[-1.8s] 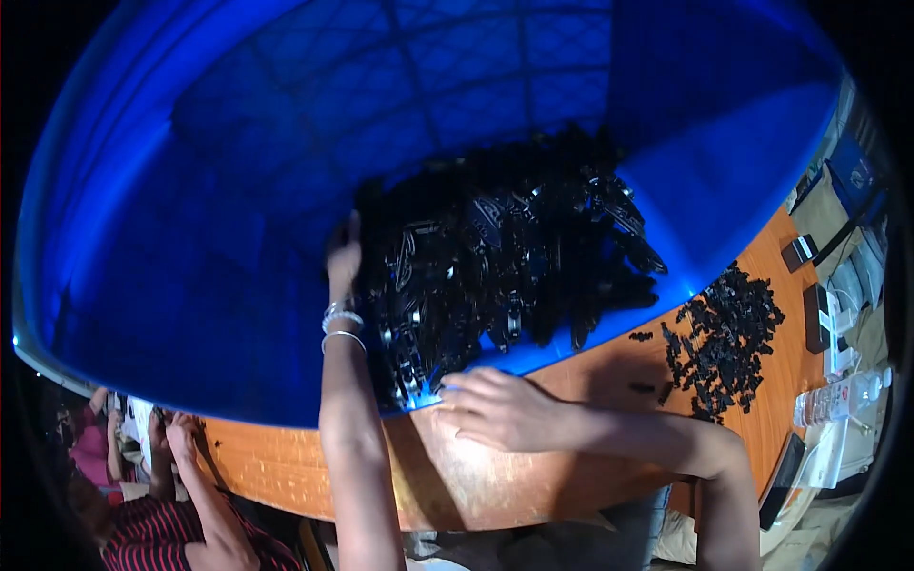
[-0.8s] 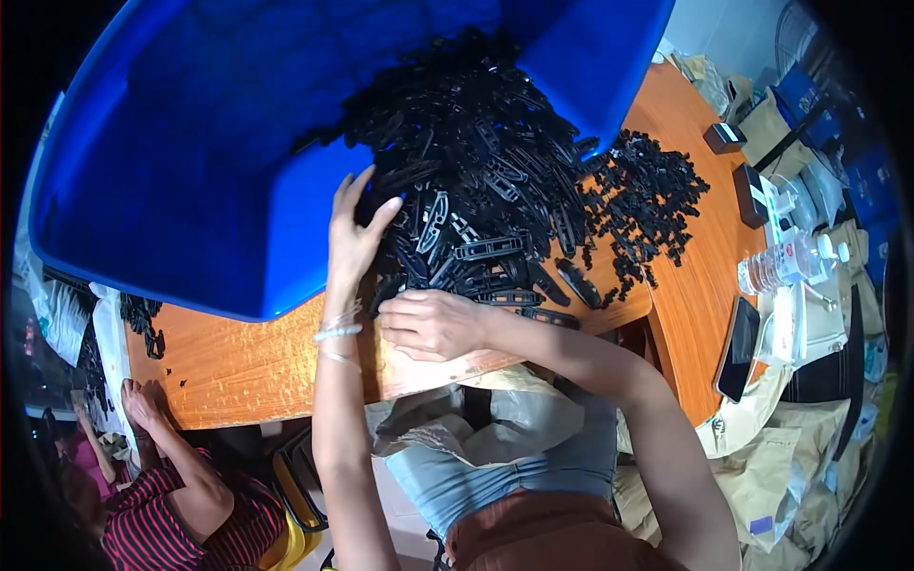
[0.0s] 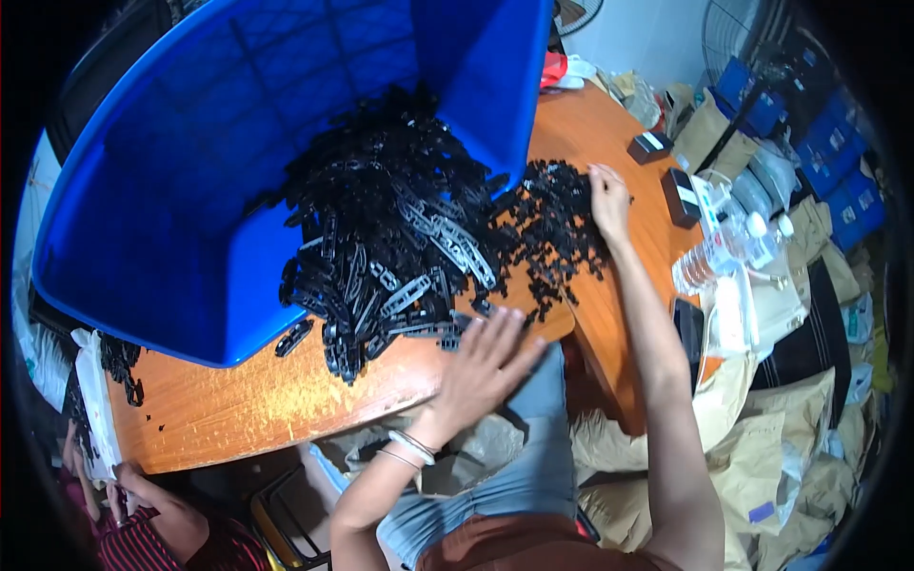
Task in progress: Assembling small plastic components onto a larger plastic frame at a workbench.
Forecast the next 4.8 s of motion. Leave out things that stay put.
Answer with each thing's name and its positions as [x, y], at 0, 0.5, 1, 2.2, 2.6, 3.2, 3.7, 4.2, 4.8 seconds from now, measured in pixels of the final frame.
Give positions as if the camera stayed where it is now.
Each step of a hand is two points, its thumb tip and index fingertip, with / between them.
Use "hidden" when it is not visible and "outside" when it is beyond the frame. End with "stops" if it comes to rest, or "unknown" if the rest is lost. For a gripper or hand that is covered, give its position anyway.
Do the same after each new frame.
pile of small black clips: [554, 226] [543, 227] [523, 226] [519, 246] stops
long black plastic frame: hidden hidden hidden [415, 358] [423, 360] [424, 392] [435, 428] [433, 449] hidden
small black clip: hidden hidden hidden hidden [537, 321] [516, 347] [456, 421] [450, 444] hidden
left hand: [514, 371]/[537, 339] [601, 312]/[610, 287] [540, 315]/[540, 303] [509, 347]/[513, 312] [423, 376]/[427, 347] [432, 398]/[423, 383] [450, 431]/[448, 415] [436, 458]/[437, 439] [424, 402]/[418, 384]
right hand: [588, 168]/[584, 166] [573, 189]/[566, 199] [525, 214]/[528, 232] [560, 291]/[554, 278] [537, 325]/[542, 320] [532, 346]/[533, 338] [470, 426]/[462, 415] [453, 458]/[446, 437] [508, 335]/[509, 326]

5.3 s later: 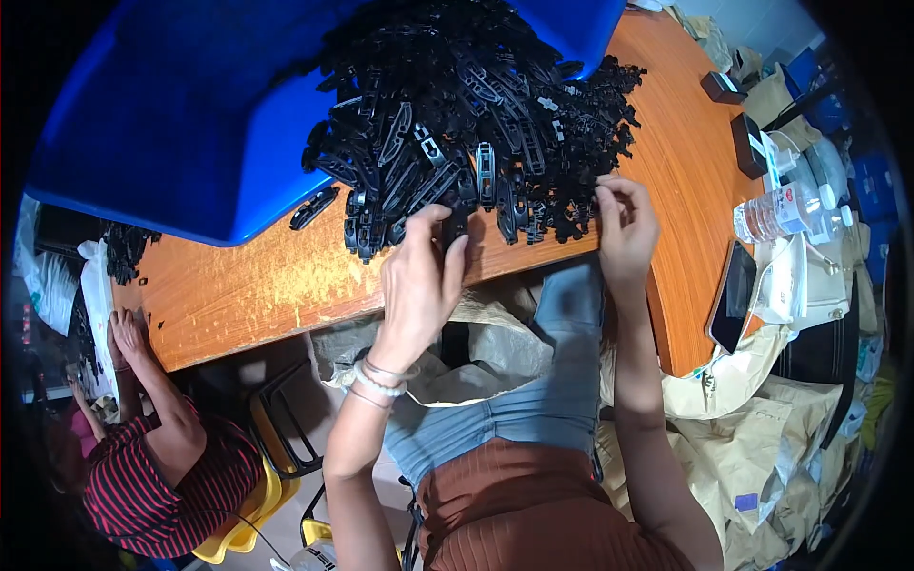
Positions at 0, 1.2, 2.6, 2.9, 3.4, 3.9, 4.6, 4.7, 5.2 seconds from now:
long black plastic frame: [453, 228] [469, 348] hidden hidden hidden hidden hidden hidden hidden
long black plastic frame: [507, 214] [507, 214] [501, 290] [500, 299] [481, 328] hidden hidden hidden hidden
long black plastic frame: hidden [445, 218] [445, 218] [445, 218] [445, 218] [455, 222] [467, 259] [477, 274] [488, 310]
small black clip: hidden hidden hidden hidden hidden hidden [570, 256] [570, 267] [514, 302]
left hand: [462, 242]/[448, 220] [462, 348]/[467, 335] [503, 302]/[502, 278] [505, 308]/[503, 285] [472, 318]/[476, 310] [446, 238]/[440, 221] [465, 281]/[449, 264] [475, 293]/[460, 274] [499, 323]/[494, 296]
right hand: [598, 192]/[600, 183] [496, 343]/[488, 333] [546, 290]/[539, 282] [540, 299]/[534, 290] [506, 340]/[488, 320] [569, 247]/[571, 231] [579, 256]/[581, 234] [573, 272]/[569, 242] [533, 306]/[526, 290]

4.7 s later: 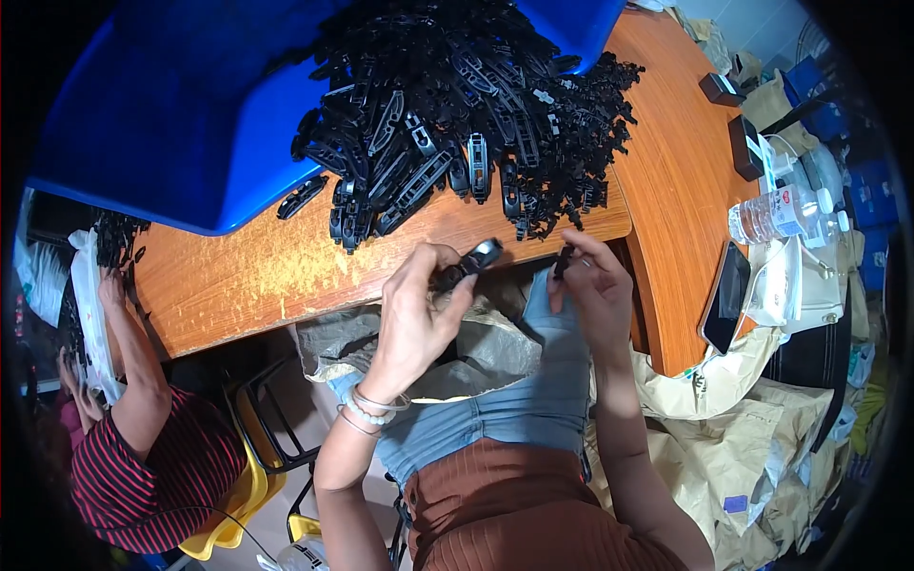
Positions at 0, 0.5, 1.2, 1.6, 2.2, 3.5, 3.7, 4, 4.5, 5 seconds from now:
long black plastic frame: [467, 266] [477, 303] [479, 318] [472, 322] hidden hidden hidden hidden hidden hidden
small black clip: [563, 261] [504, 295] [500, 313] [494, 318] hidden hidden hidden hidden hidden hidden
long black plastic frame: [511, 193] [511, 193] [511, 193] [511, 193] [506, 193] [477, 295] [476, 298] [476, 304] [459, 350] hidden
left hand: [464, 286]/[449, 265] [489, 316]/[484, 289] [490, 328]/[476, 304] [476, 337]/[470, 323] [521, 212]/[500, 213] [486, 308]/[479, 282] [485, 311]/[481, 283] [486, 313]/[484, 289] [442, 357]/[448, 345] [430, 192]/[420, 167]
right hand: [566, 267]/[562, 236] [523, 299]/[517, 283] [519, 311]/[514, 298] [498, 333]/[493, 307] [558, 234]/[560, 226] [526, 292]/[522, 285] [525, 297]/[522, 289] [520, 300]/[519, 288] [475, 355]/[470, 344] [518, 185]/[520, 178]

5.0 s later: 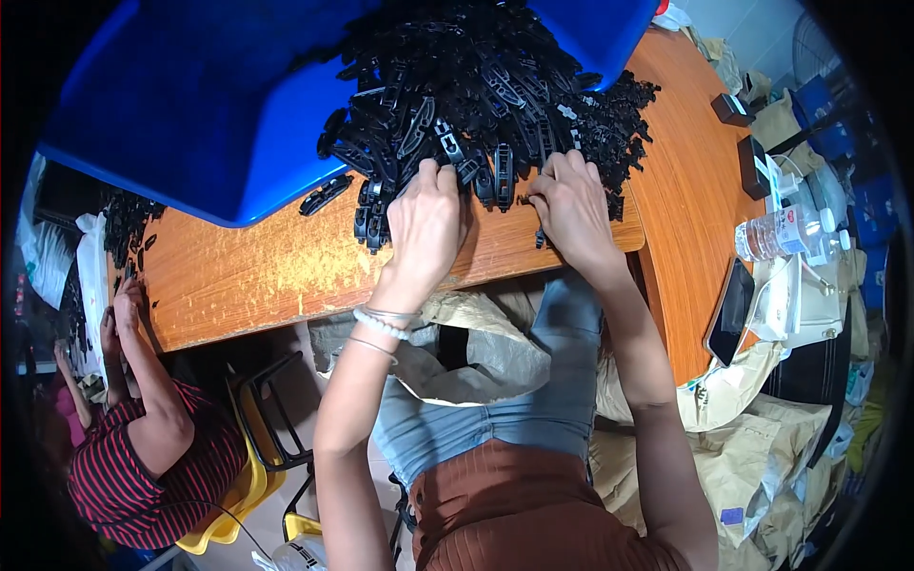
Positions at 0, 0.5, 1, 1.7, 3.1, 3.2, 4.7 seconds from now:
long black plastic frame: [446, 183] [479, 260] [509, 296] [497, 310] hidden hidden hidden
small black clip: hidden [540, 226] [517, 266] [519, 306] hidden hidden hidden
long black plastic frame: hidden [475, 187] [475, 187] [475, 187] [466, 212] [466, 214] [470, 317]
left hand: [455, 199]/[447, 174] [487, 275]/[480, 249] [504, 301]/[505, 265] [507, 321]/[508, 293] [465, 229]/[444, 232] [465, 234]/[444, 235] [472, 325]/[476, 307]
right hand: [538, 197]/[541, 190] [552, 235]/[539, 223] [536, 279]/[534, 267] [537, 308]/[536, 296] [530, 234]/[527, 219] [530, 234]/[528, 219] [496, 331]/[489, 303]

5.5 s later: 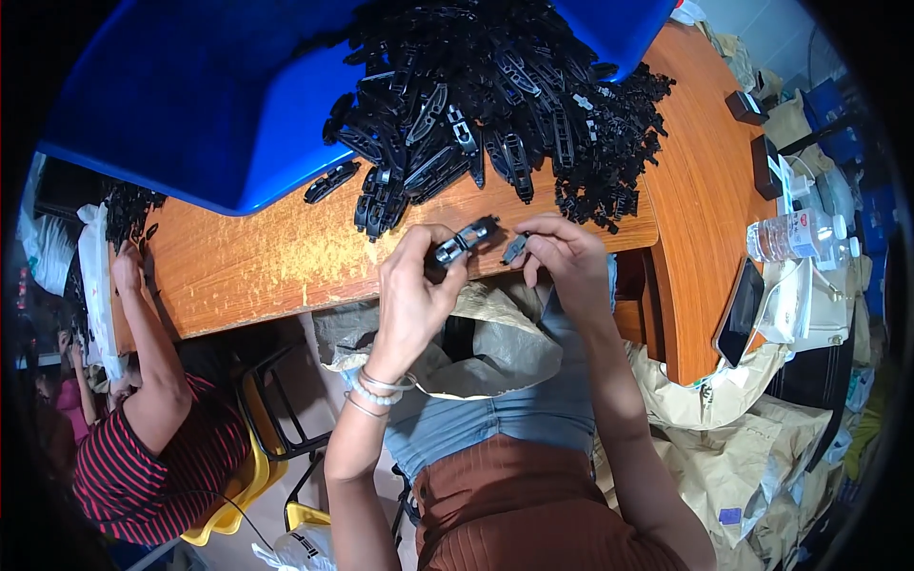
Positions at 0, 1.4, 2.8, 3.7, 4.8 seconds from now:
long black plastic frame: [463, 243] [498, 299] hidden hidden hidden
small black clip: [514, 248] [518, 296] hidden hidden hidden
long black plastic frame: hidden hidden [493, 270] [484, 306] hidden
small black clip: hidden hidden [558, 258] [509, 304] hidden
left hand: [457, 258]/[446, 243] [495, 313]/[491, 291] [492, 289]/[489, 260] [494, 318]/[492, 297] [449, 225]/[436, 210]
right hand: [528, 241]/[513, 229] [517, 313]/[512, 286] [576, 267]/[576, 259] [523, 311]/[512, 294] [542, 228]/[555, 221]

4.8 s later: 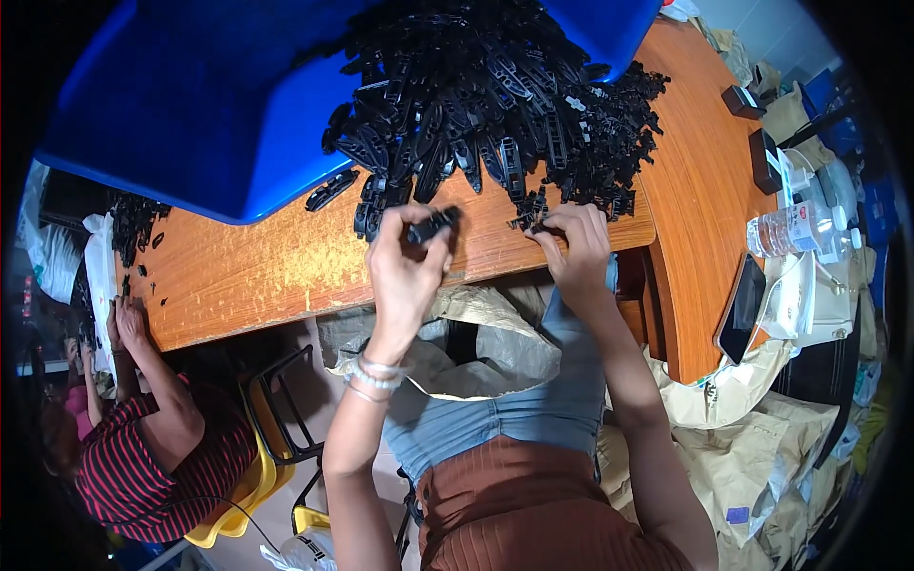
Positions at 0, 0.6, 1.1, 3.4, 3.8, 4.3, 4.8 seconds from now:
long black plastic frame: [433, 226] [479, 292] [487, 299] hidden hidden hidden hidden
small black clip: [540, 227] [494, 289] [508, 296] hidden hidden hidden hidden
long black plastic frame: hidden hidden hidden hidden hidden [386, 197] [432, 235]
small black clip: hidden hidden hidden [544, 220] [544, 220] [542, 205] [524, 251]
left hand: [445, 230]/[432, 215] [484, 304]/[481, 278] [483, 311]/[483, 293] [496, 312]/[494, 287] [480, 326]/[484, 314] [404, 219]/[400, 210] [423, 250]/[416, 242]
right hand: [538, 230]/[550, 222] [514, 294]/[507, 284] [507, 309]/[504, 284] [527, 306]/[515, 296] [505, 331]/[496, 302] [549, 206]/[548, 192] [547, 247]/[534, 233]

